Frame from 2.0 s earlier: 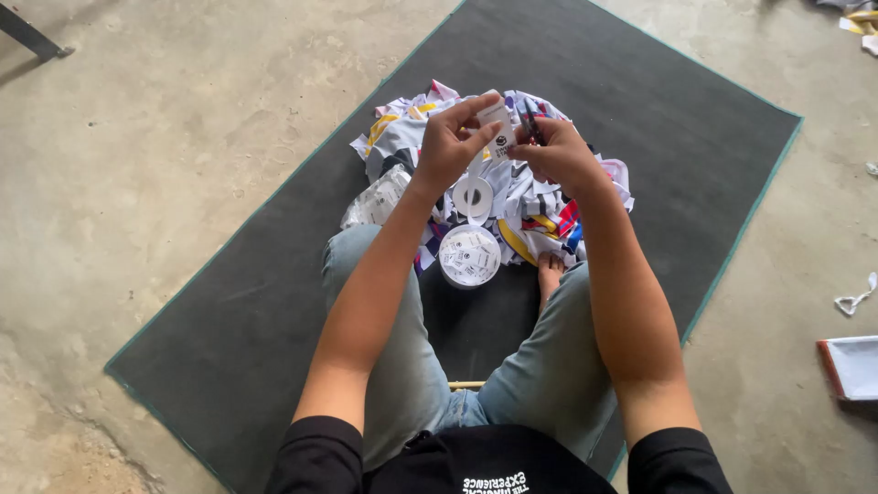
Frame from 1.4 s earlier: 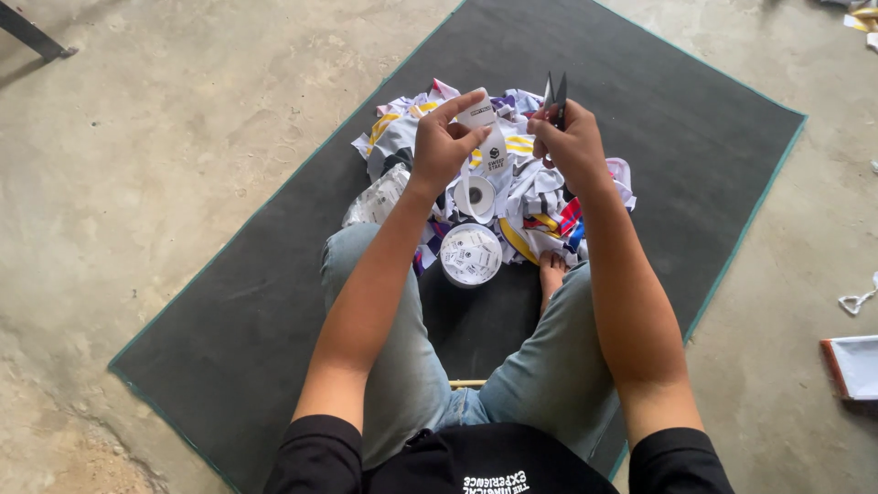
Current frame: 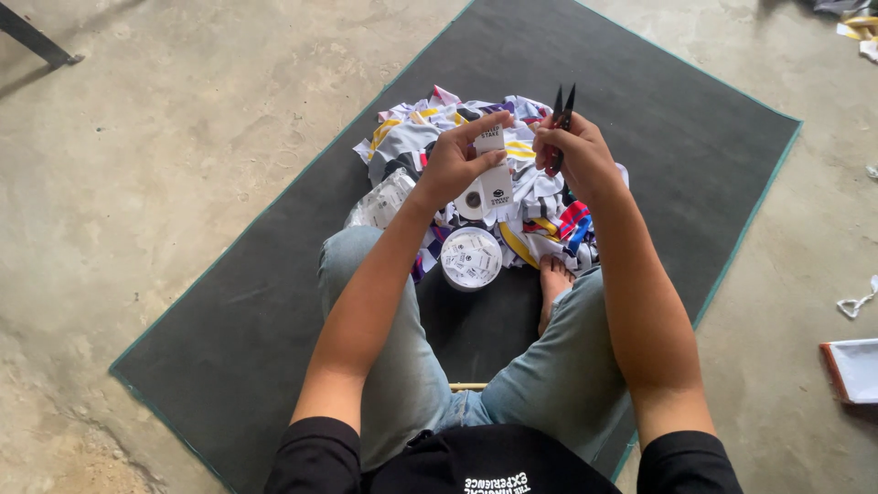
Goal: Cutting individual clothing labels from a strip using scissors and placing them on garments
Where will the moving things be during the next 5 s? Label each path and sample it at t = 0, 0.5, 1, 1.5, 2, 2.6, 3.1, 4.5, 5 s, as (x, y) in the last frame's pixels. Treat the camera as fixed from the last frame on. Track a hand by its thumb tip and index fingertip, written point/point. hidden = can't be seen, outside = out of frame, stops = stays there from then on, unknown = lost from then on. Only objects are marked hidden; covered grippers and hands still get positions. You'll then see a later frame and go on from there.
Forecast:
black and red thread snips: (558, 128) (552, 129) (535, 150) (524, 160) stops
white printed label strip: (490, 141) (492, 143) (496, 147) (504, 150) stops
single white clothing label: (498, 189) (500, 191) (501, 201) (504, 205) stops
left hand: (505, 156)/(507, 109) (508, 162)/(505, 109) (512, 169)/(510, 108) (517, 179)/(519, 113) (519, 187)/(524, 120) stops
right hand: (539, 132)/(537, 129) (531, 149)/(531, 143) (527, 164)/(539, 168) (529, 165)/(530, 164) stops

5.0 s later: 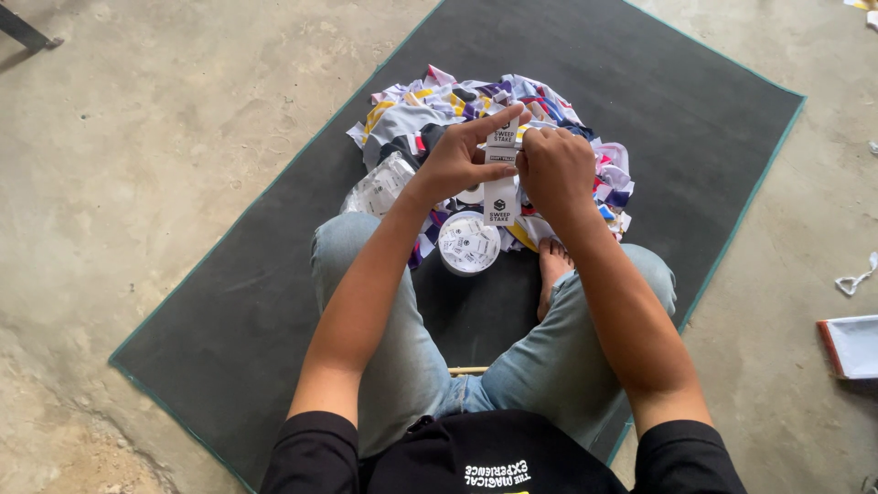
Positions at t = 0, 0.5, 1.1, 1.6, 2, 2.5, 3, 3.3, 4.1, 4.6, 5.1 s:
black and red thread snips: (517, 145) (515, 149) (512, 150) (513, 149) (539, 137) (534, 143) (509, 154) (522, 164) (487, 237) (477, 243) (505, 182)
white printed label strip: (502, 136) (503, 139) (503, 140) (503, 138) (494, 127) (471, 115) (484, 123) (459, 150) (436, 213) (462, 164) (487, 163)
single white clothing label: (499, 195) (502, 197) (503, 199) (503, 198) (502, 186) (494, 156) (498, 160) (525, 153) (473, 248) (463, 256) hidden
left hand: (516, 172)/(521, 103) (517, 174)/(523, 106) (516, 175)/(524, 111) (516, 172)/(524, 105) (510, 154)/(509, 93) (486, 126)/(476, 85) (497, 130)/(495, 88) (468, 114)/(458, 87) (442, 201)/(435, 190) (492, 203)/(482, 195) (488, 161)/(486, 165)
right hand: (524, 148)/(532, 145) (521, 149)/(528, 145) (519, 149)/(524, 147) (518, 149)/(525, 146) (530, 145)/(547, 162) (512, 153)/(535, 168) (496, 163)/(507, 177) (528, 171)/(535, 184) (479, 256)/(485, 251) (465, 263)/(473, 252) (481, 200)/(493, 192)

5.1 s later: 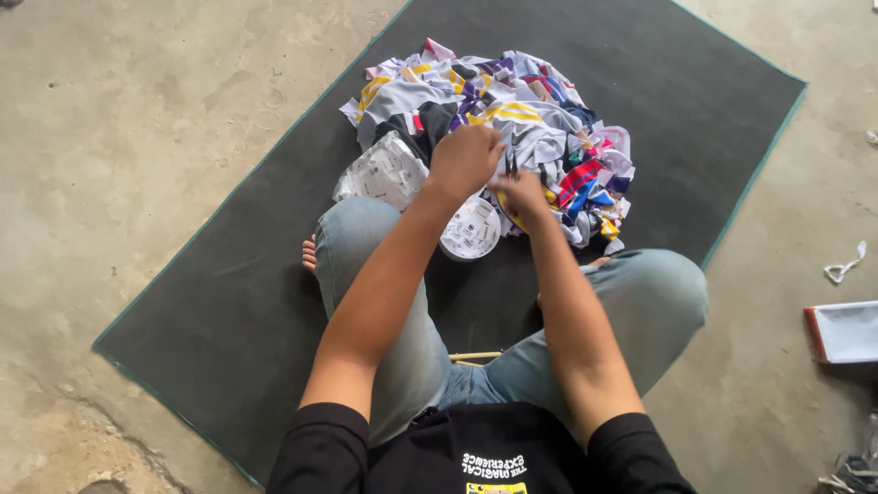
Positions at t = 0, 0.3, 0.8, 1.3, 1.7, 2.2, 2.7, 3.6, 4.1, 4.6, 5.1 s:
black and red thread snips: (512, 166) (524, 101) (575, 88) (538, 100) (612, 93) (588, 97) (581, 100) (587, 102) (559, 106) (530, 124) (524, 113)
white printed label strip: (499, 148) (511, 115) (507, 95) (480, 115) (529, 103) (525, 130) (519, 126) (524, 116) (504, 140) (500, 144) (502, 137)
left hand: (501, 146)/(497, 150) (502, 105)/(516, 93) (520, 117)/(535, 103) (489, 140)/(499, 122) (523, 96)/(528, 83) (527, 126)/(532, 108) (501, 122)/(505, 108) (525, 120)/(514, 100) (505, 119)/(508, 98) (520, 132)/(529, 112) (509, 113)/(508, 102)
right hand: (487, 185)/(499, 176) (495, 123)/(503, 99) (534, 95)/(520, 74) (496, 106)/(495, 93) (560, 85)/(576, 85) (537, 105)/(550, 99) (530, 111)/(541, 100) (535, 110)/(547, 103) (525, 122)/(544, 108) (516, 135)/(524, 116) (519, 135)/(538, 103)

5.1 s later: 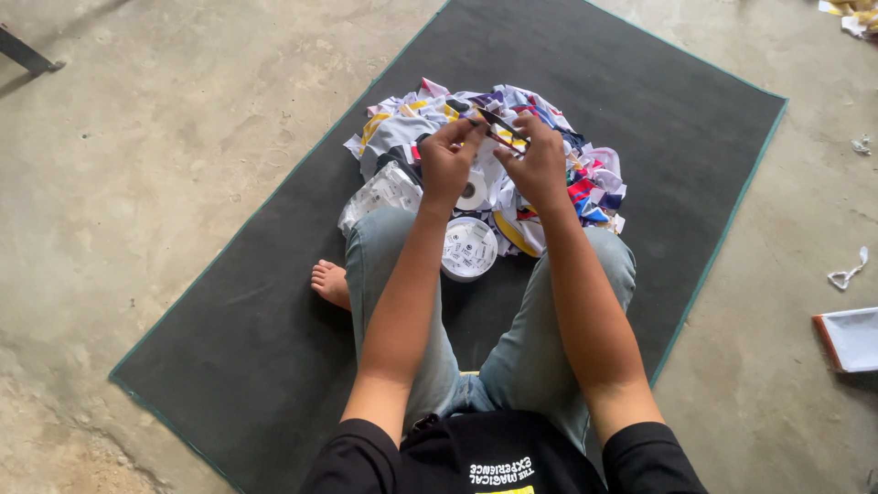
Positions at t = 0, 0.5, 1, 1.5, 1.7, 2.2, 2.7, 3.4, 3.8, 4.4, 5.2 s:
black and red thread snips: (502, 129) (497, 118) (514, 117) (510, 126) (509, 126) (509, 128) (508, 130) (508, 137) (512, 134) (520, 129) (481, 136)
white printed label strip: (483, 151) (474, 147) (491, 154) (490, 159) (489, 162) (489, 168) (491, 172) (491, 176) (493, 177) (487, 174) (471, 165)
left hand: (487, 129)/(486, 120) (472, 121)/(470, 115) (495, 133)/(490, 116) (505, 135)/(496, 107) (507, 138)/(496, 109) (508, 139)/(497, 113) (506, 140)/(498, 117) (513, 148)/(505, 127) (520, 153)/(509, 126) (503, 136)/(495, 134) (462, 117)/(466, 136)
right hand: (500, 150)/(515, 121) (488, 133)/(485, 145) (541, 107)/(520, 134) (534, 115)/(523, 143) (533, 115)/(523, 143) (533, 116)/(524, 144) (533, 116)/(523, 144) (529, 112)/(527, 138) (531, 113)/(530, 117) (541, 108)/(516, 117) (497, 144)/(489, 133)

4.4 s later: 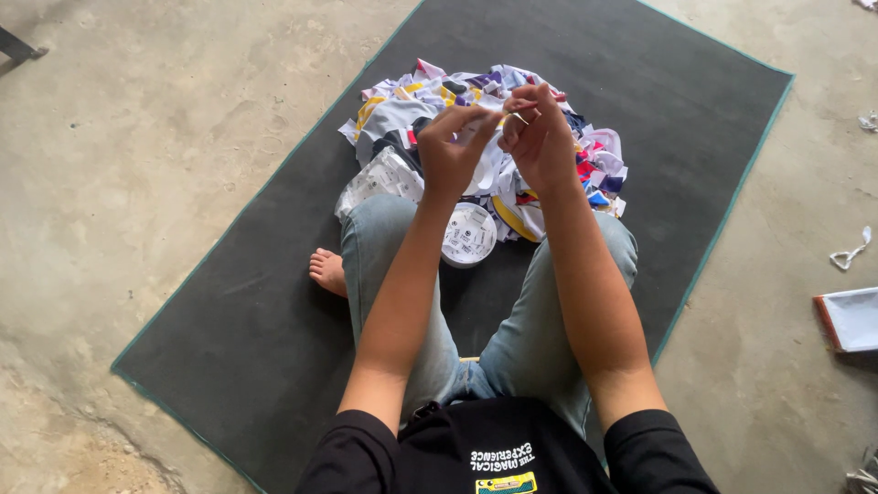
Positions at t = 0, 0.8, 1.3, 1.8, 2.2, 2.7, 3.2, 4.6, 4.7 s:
black and red thread snips: (519, 110) (478, 118) (481, 120) (481, 113) (479, 113) (476, 115) (489, 123) (504, 126) (521, 104)
white printed label strip: (484, 158) (468, 148) (470, 149) (473, 145) (470, 143) (466, 146) (472, 150) (469, 130) (466, 125)
left hand: (500, 118)/(492, 115) (458, 98)/(462, 118) (467, 97)/(469, 109) (467, 98)/(470, 112) (463, 96)/(461, 106) (460, 100)/(452, 109) (483, 116)/(470, 118) (455, 101)/(468, 100) (452, 101)/(462, 93)
right hand: (540, 87)/(514, 97) (495, 126)/(487, 114) (496, 117)/(488, 115) (499, 105)/(492, 106) (498, 106)/(489, 106) (496, 110)/(495, 120) (515, 98)/(497, 121) (509, 123)/(501, 121) (524, 115)/(519, 108)

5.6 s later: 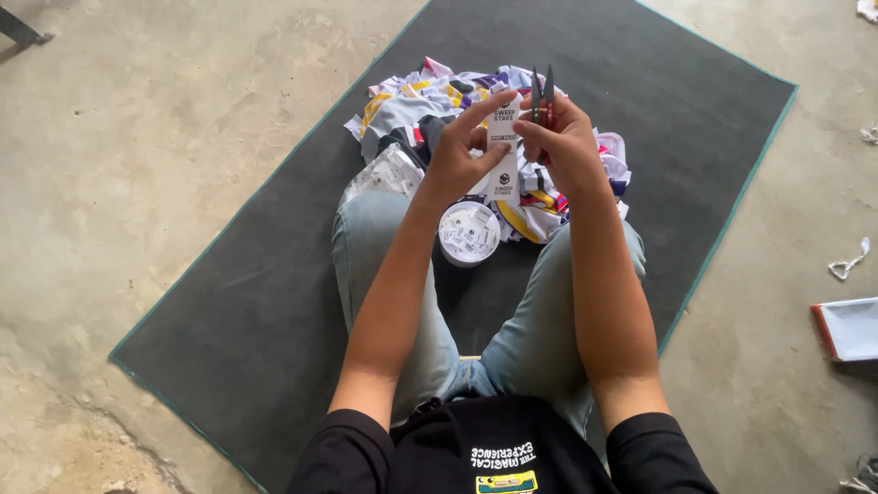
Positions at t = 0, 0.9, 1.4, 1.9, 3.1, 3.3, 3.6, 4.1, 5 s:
black and red thread snips: (542, 102) (546, 139) (521, 166) (521, 178) (537, 149) (536, 150) (535, 151) (529, 153) (528, 157)
white printed label strip: (503, 143) (497, 153) (499, 163) (502, 180) (505, 144) (508, 153) (508, 156) (508, 171) (507, 174)
left hand: (511, 146)/(514, 94) (501, 142)/(508, 104) (516, 168)/(525, 145) (529, 179)/(533, 173) (509, 158)/(505, 100) (512, 164)/(507, 102) (510, 166)/(512, 111) (511, 168)/(524, 127) (512, 172)/(526, 131)
right hand: (514, 124)/(523, 110) (562, 91)/(526, 123) (525, 109)/(514, 145) (527, 126)/(520, 162) (553, 113)/(536, 143) (553, 114)/(534, 144) (548, 114)/(531, 145) (541, 116)/(527, 155) (534, 120)/(526, 158)

